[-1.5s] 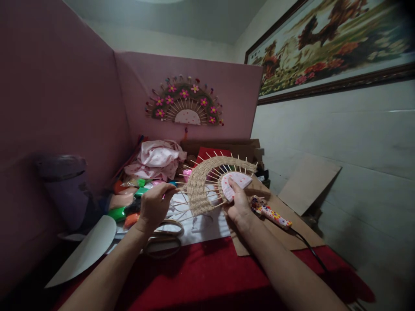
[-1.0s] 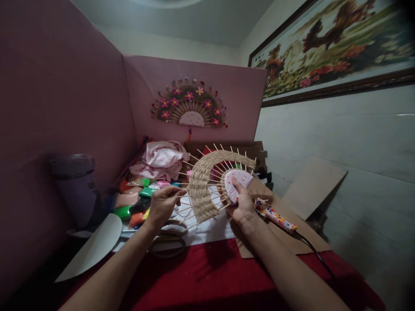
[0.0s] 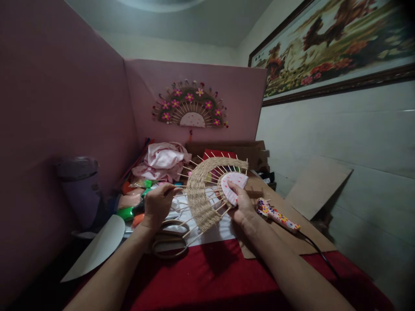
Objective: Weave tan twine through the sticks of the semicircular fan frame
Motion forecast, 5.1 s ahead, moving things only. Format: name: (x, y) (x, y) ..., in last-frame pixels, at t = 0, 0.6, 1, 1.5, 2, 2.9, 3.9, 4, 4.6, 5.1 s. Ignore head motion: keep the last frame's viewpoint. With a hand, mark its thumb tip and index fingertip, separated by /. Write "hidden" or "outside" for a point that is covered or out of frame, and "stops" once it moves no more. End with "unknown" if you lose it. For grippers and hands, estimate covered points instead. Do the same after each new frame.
semicircular woven stick fan frame: (215, 184) (212, 185) (210, 185) (207, 190) (204, 198) (202, 199) (201, 212) (201, 211) (200, 208) (202, 214)
tan twine strand: (177, 188) (176, 189) (175, 190) (171, 188) (167, 185) (167, 188) (164, 185) (163, 185) stops
left hand: (179, 189)/(177, 190) (177, 188)/(175, 189) (179, 189)/(178, 189) (174, 187)/(173, 188) (170, 185)/(166, 187) (174, 186)/(172, 187) (168, 186)/(165, 188) (168, 185)/(164, 187) (172, 188)/(171, 187) (169, 186)/(168, 186)
right hand: (227, 183)/(225, 183) (225, 184)/(222, 184) (224, 184)/(221, 184) (221, 187)/(218, 187) (218, 190)/(213, 190) (218, 190)/(212, 191) (214, 198)/(208, 199) (215, 198)/(207, 199) (217, 194)/(208, 196) (215, 197)/(208, 201)

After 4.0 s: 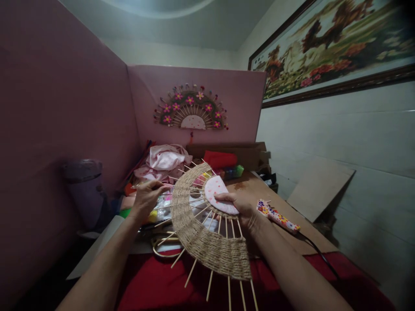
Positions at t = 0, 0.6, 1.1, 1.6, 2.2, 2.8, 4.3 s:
semicircular woven stick fan frame: (202, 212) (201, 209) (203, 214) (202, 216) (202, 219) (201, 221) (219, 181)
left hand: (170, 187)/(166, 189) (173, 190)/(172, 189) (170, 187)/(169, 187) (165, 187)/(165, 188) (164, 186)/(163, 188) (165, 189)/(162, 192) (197, 214)/(200, 213)
right hand: (215, 199)/(208, 200) (217, 195)/(209, 197) (216, 198)/(209, 202) (214, 202)/(207, 204) (213, 205)/(208, 210) (216, 208)/(208, 211) (239, 177)/(229, 176)

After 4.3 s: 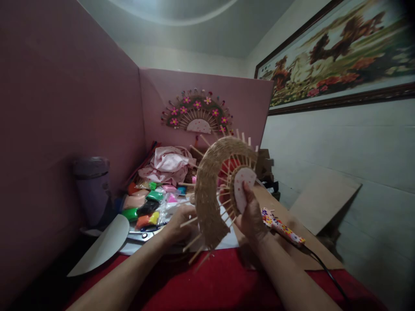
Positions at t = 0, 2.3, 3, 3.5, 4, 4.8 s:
semicircular woven stick fan frame: (224, 186) (189, 199) (181, 195) (183, 197) (185, 199) (185, 199)
tan twine strand: hidden (217, 200) (213, 207) (216, 188) (218, 195) (218, 196)
left hand: (200, 218)/(203, 217) (168, 179)/(180, 179) (161, 181)/(170, 181) (162, 182)/(172, 181) stops
right hand: (244, 184)/(234, 182) (214, 202)/(219, 206) (211, 213)/(211, 217) (226, 192)/(218, 186) (218, 196)/(218, 198) (217, 198)/(214, 193)

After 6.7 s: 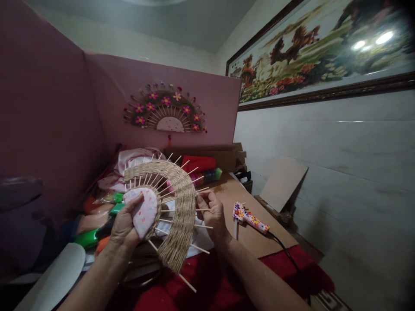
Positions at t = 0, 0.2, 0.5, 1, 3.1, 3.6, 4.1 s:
semicircular woven stick fan frame: (163, 206) (162, 206) (162, 207) (161, 207) hidden (162, 168) (166, 163)
right hand: (198, 197)/(197, 200) (198, 197)/(196, 197) (198, 196)/(196, 198) (199, 196)/(197, 197) (198, 202)/(193, 202) (201, 196)/(196, 189) (200, 193)/(196, 187)

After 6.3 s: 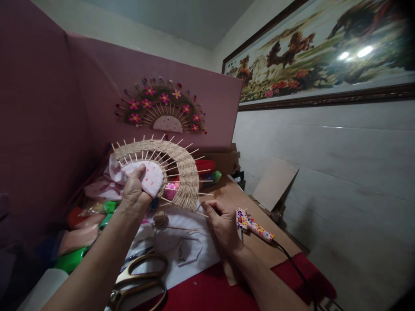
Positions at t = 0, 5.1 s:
semicircular woven stick fan frame: (161, 169) (170, 208)
tan twine strand: (201, 204) (209, 198)
left hand: (145, 166)/(147, 164) (165, 182)/(166, 184)
right hand: (205, 206)/(201, 208) (215, 197)/(211, 198)

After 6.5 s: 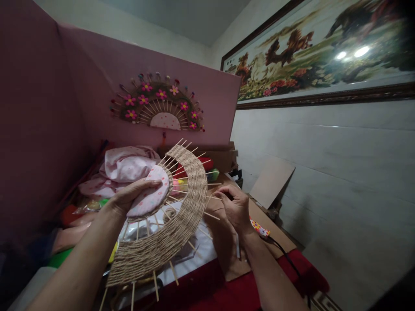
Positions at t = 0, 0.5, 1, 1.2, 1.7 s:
semicircular woven stick fan frame: (166, 212) (168, 214) (167, 217) (167, 218) (172, 221)
tan twine strand: (211, 196) (214, 192) (215, 190) (216, 191) (223, 195)
left hand: (160, 184)/(164, 186) (164, 187)/(167, 187) (164, 192)/(166, 194) (164, 192)/(167, 193) (169, 195)/(174, 194)
right hand: (217, 192)/(216, 195) (216, 190)/(213, 193) (219, 188)/(223, 193) (221, 189)/(221, 192) (225, 186)/(227, 191)

